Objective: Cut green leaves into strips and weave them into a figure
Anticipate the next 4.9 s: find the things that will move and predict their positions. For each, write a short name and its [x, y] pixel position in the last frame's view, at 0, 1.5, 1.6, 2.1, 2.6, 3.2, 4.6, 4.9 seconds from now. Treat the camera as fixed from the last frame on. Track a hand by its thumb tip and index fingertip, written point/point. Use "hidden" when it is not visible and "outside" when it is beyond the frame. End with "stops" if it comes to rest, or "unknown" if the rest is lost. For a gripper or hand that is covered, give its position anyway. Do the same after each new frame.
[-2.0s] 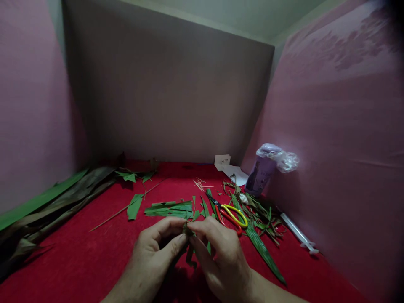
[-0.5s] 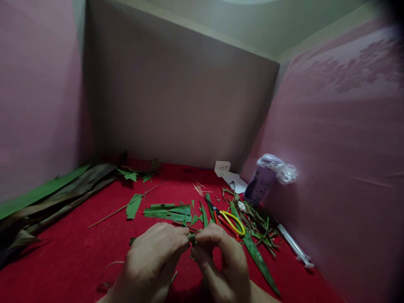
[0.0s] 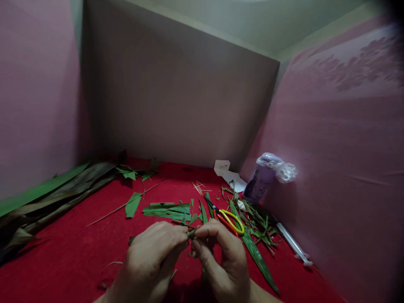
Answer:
partly woven green leaf figure: [191, 237] [192, 239] [192, 240] [197, 241] [194, 241] [190, 233] [178, 246] [179, 246]
left hand: [184, 241]/[195, 244] [179, 259]/[191, 248] [177, 263]/[191, 249] [176, 270]/[193, 248] [184, 253]/[193, 244] [187, 237]/[190, 230] [183, 224]/[178, 235] [184, 222]/[179, 236]
right hand: [199, 241]/[194, 242] [201, 246]/[201, 251] [202, 246]/[200, 253] [203, 250]/[200, 256] [202, 248]/[200, 255] [200, 241]/[198, 241] [194, 255]/[188, 259] [192, 251]/[188, 257]

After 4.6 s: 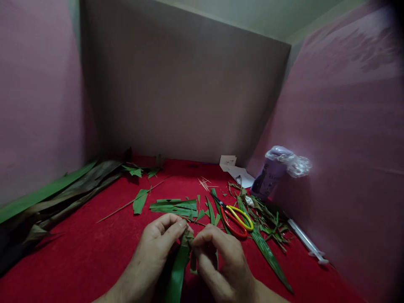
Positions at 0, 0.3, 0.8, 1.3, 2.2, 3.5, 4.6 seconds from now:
partly woven green leaf figure: [186, 243] [187, 243] [192, 237] [191, 233] [199, 241] stops
left hand: [191, 221]/[185, 232] [190, 219]/[186, 233] [198, 237]/[194, 234] [195, 227]/[191, 225] [206, 245]/[202, 245] [203, 243]/[202, 248] [200, 239]/[200, 247]
right hand: [202, 252]/[197, 256] [200, 248]/[196, 254] [204, 239]/[198, 243] [202, 240]/[198, 243] [201, 230]/[198, 229] [201, 227]/[204, 235] [198, 230]/[203, 237]

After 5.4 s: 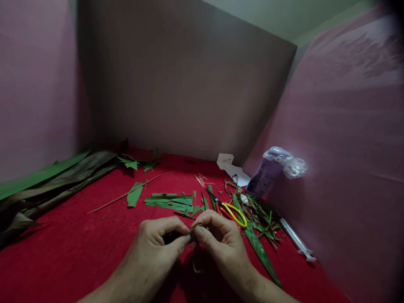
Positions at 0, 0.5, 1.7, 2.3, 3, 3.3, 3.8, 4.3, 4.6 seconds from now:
left hand: [192, 236]/[195, 246] [195, 236]/[200, 236] [191, 242]/[204, 248] [191, 237]/[202, 243] [193, 235]/[201, 239] [194, 237]/[200, 241] [192, 237]/[198, 241] [192, 237]/[197, 241] [193, 239]/[196, 245]
right hand: [195, 227]/[195, 233] [194, 231]/[199, 230] [205, 240]/[201, 234] [205, 242]/[202, 240] [205, 234]/[201, 229] [204, 232]/[200, 228] [202, 236]/[197, 238] [204, 233]/[198, 230] [203, 233]/[199, 237]

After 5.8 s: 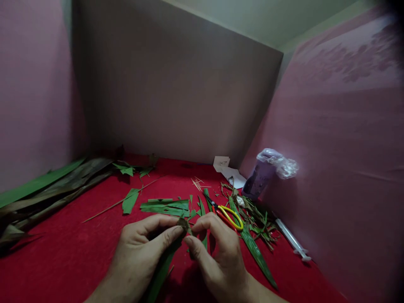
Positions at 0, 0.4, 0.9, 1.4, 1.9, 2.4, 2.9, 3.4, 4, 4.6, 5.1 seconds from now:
left hand: [186, 227]/[186, 226] [186, 228]/[186, 228] [185, 232]/[184, 217] [186, 233]/[190, 232] [188, 233]/[192, 233] [187, 235]/[191, 230] [186, 236]/[191, 237] [186, 237]/[191, 232] [186, 237]/[189, 233] [187, 230]/[185, 231] [185, 228]/[183, 225]
right hand: [192, 237]/[195, 239] [193, 234]/[193, 240] [194, 243]/[188, 242] [195, 241]/[189, 231] [194, 242]/[188, 231] [195, 243]/[187, 233] [195, 242]/[187, 233] [195, 242]/[186, 235] [194, 243]/[184, 235] [194, 241]/[193, 239] [192, 240]/[187, 236]

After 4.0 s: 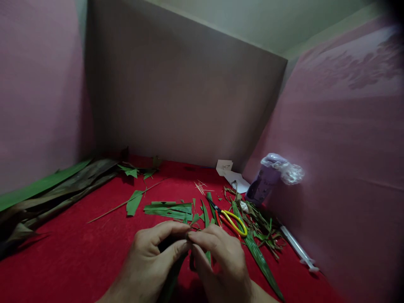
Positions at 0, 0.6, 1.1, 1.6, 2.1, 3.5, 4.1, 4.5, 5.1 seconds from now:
partly woven green leaf figure: [189, 242] [189, 236] [188, 236] [184, 244] [181, 244] [180, 243] [186, 240] stops
left hand: [191, 242]/[194, 237] [192, 234]/[190, 235] [191, 232]/[188, 229] [187, 225]/[181, 235] [183, 222]/[178, 230] [184, 220]/[178, 229] [193, 236]/[185, 229] [191, 232]/[184, 227] [191, 232]/[185, 224]
right hand: [199, 248]/[190, 240] [199, 246]/[198, 244] [198, 245]/[192, 240] [197, 251]/[192, 255] [191, 252]/[188, 254] [188, 248]/[192, 254] [192, 242]/[192, 244] [190, 242]/[194, 246] [190, 240]/[196, 246]

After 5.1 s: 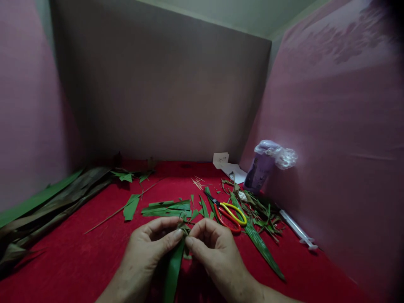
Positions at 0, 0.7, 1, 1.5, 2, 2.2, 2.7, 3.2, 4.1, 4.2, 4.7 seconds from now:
partly woven green leaf figure: [182, 237] [183, 233] [183, 233] [185, 241] [186, 239] [187, 240] [189, 238] [190, 243] [191, 241] stops
left hand: [186, 230]/[182, 222] [191, 234]/[188, 233] [190, 232]/[186, 233] [196, 241]/[192, 246] [192, 240]/[182, 241] [193, 241]/[187, 244] [193, 238]/[193, 237] [196, 242]/[196, 246] [195, 245]/[198, 248] [194, 242]/[198, 243] [193, 240]/[195, 244]
right hand: [186, 238]/[193, 243] [186, 237]/[193, 245] [188, 238]/[193, 243] [190, 234]/[192, 237] [192, 233]/[191, 236] [192, 233]/[192, 237] [192, 233]/[191, 235] [193, 236]/[191, 239] [192, 232]/[196, 239] stops

